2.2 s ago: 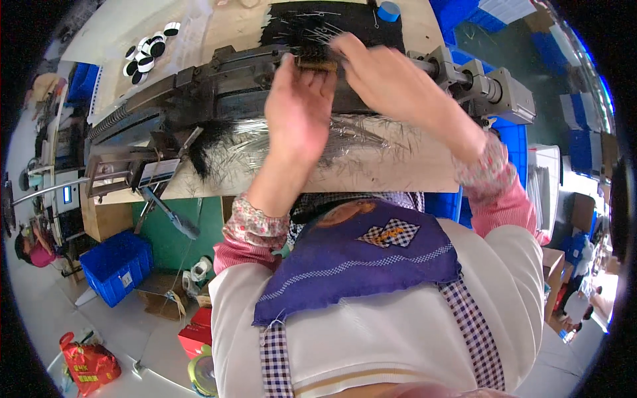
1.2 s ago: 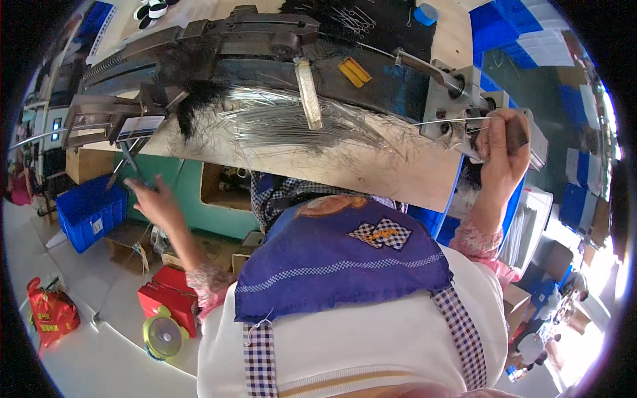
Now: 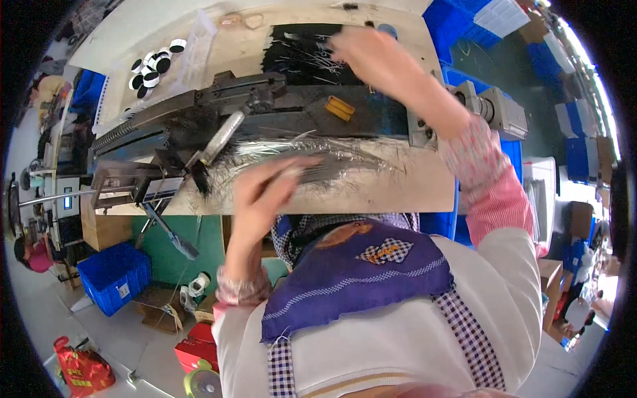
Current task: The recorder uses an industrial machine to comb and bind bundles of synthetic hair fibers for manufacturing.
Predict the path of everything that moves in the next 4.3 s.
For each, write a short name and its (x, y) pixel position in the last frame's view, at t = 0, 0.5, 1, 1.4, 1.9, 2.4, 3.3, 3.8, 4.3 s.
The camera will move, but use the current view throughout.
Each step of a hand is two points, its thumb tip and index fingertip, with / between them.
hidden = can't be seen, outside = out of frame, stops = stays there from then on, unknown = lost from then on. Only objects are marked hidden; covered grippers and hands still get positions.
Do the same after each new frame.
yellow fiber holder: (339, 108) (339, 108) (339, 108) (328, 109) (371, 146) (390, 74) (309, 83) (306, 87) hidden
silver clamp lever: (223, 137) (223, 137) (248, 119) (289, 139) stops
small flat metal comb: hidden hidden hidden hidden hidden hidden (337, 35) (307, 79) (301, 81)
looped metal brush wire: hidden (330, 77) (297, 79) (333, 84) stops
small bundle of black fibers: hidden hidden hidden hidden (216, 150) (304, 82) (309, 87) hidden hidden
left hand: (296, 173)/(308, 162) (311, 88)/(308, 87) (233, 97)/(264, 99) (224, 157)/(246, 171) (221, 154)/(236, 156) (311, 84)/(322, 95) (265, 85)/(322, 73) (263, 96)/(310, 79) (261, 85)/(313, 75)
right hand: (340, 56)/(337, 49) (335, 88)/(332, 78) (297, 85)/(299, 75) (338, 134)/(325, 124) (375, 134)/(385, 127) (411, 72)/(402, 61) (345, 48)/(332, 36) (331, 76)/(320, 70) (327, 85)/(322, 67)

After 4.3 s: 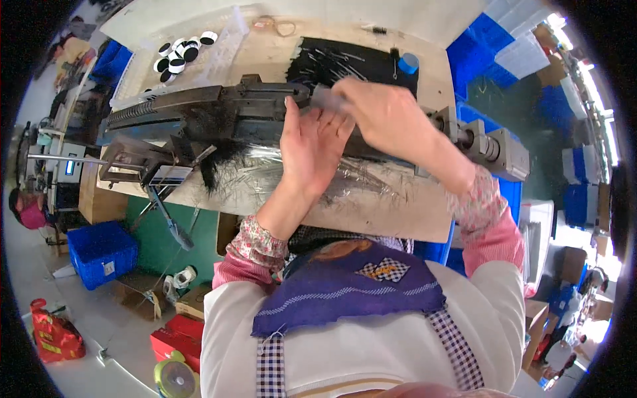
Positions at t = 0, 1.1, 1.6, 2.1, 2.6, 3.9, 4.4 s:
silver clamp lever: (308, 151) (308, 151) (308, 151) (308, 151) (241, 128) (250, 128) (309, 149)
small flat metal comb: (326, 98) (340, 161) (491, 174) (429, 144) (362, 121) (332, 98) hidden
blue-gray cutter handle: (179, 235) (179, 235) (163, 221) (180, 235) stops
looped metal brush wire: hidden hidden (418, 154) (428, 99) hidden (320, 99) (352, 105)
left hand: (288, 95)/(338, 94) (284, 203)/(269, 167) (183, 218)/(156, 215) (280, 165)/(290, 169) (197, 136)/(204, 138) (240, 105)/(256, 119) (214, 160)/(229, 167)
right hand: (349, 106)/(348, 88) (344, 169)/(346, 160) (470, 159)/(471, 152) (412, 100)/(407, 91) (382, 123)/(372, 116) (322, 103)/(325, 94) (351, 132)/(359, 122)

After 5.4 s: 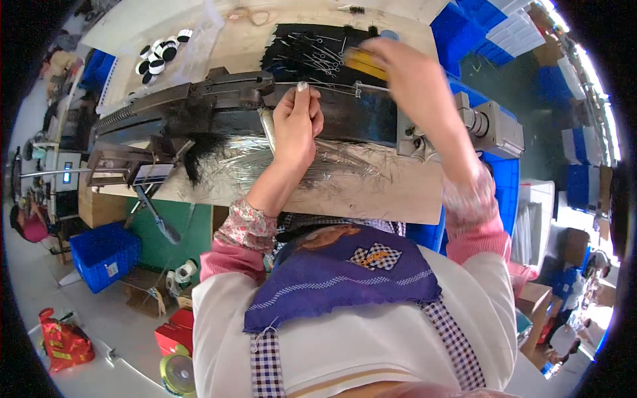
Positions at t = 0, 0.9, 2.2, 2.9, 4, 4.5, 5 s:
yellow fiber holder: (365, 64) (302, 82) (290, 78) (333, 109) stops
silver clamp lever: (268, 129) (268, 129) (268, 129) (268, 129) (285, 122) (206, 129) (206, 129)
small flat metal comb: hidden (319, 61) hidden (353, 166) (338, 81) (329, 74) (316, 80)
small bundle of black fibers: (302, 81) (311, 87) hidden (319, 84) (314, 76) hidden hidden
left hand: (305, 84)/(320, 98) (260, 81)/(317, 74) (263, 78)/(286, 97) (245, 183)/(231, 159) (299, 138)/(310, 144) (212, 173)/(231, 180) (313, 96)/(311, 95)
right hand: (382, 61)/(373, 47) (337, 69)/(320, 52) (313, 96)/(318, 87) (365, 168)/(356, 160) (347, 90)/(340, 77) (350, 82)/(345, 75) (336, 90)/(336, 82)

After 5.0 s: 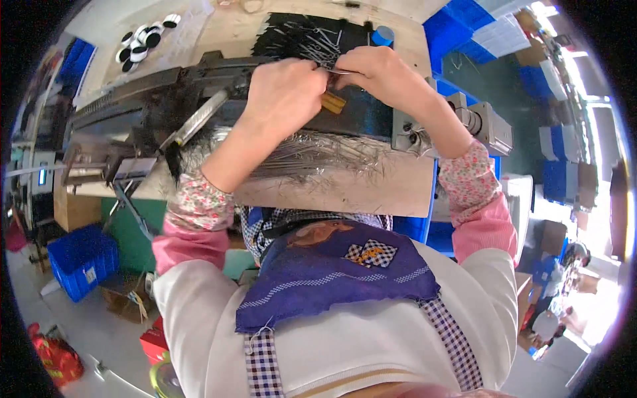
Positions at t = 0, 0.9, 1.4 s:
yellow fiber holder: (333, 102) (333, 102) (337, 116)
silver clamp lever: (200, 117) (275, 121) (276, 125)
small flat metal comb: (320, 71) (294, 82) hidden
looped metal brush wire: (336, 71) (328, 73) (324, 74)
left hand: (314, 88)/(311, 86) (286, 123)/(277, 129) (166, 152)/(176, 149)
right hand: (340, 83)/(340, 74) (304, 88)/(291, 75) (342, 108)/(346, 101)

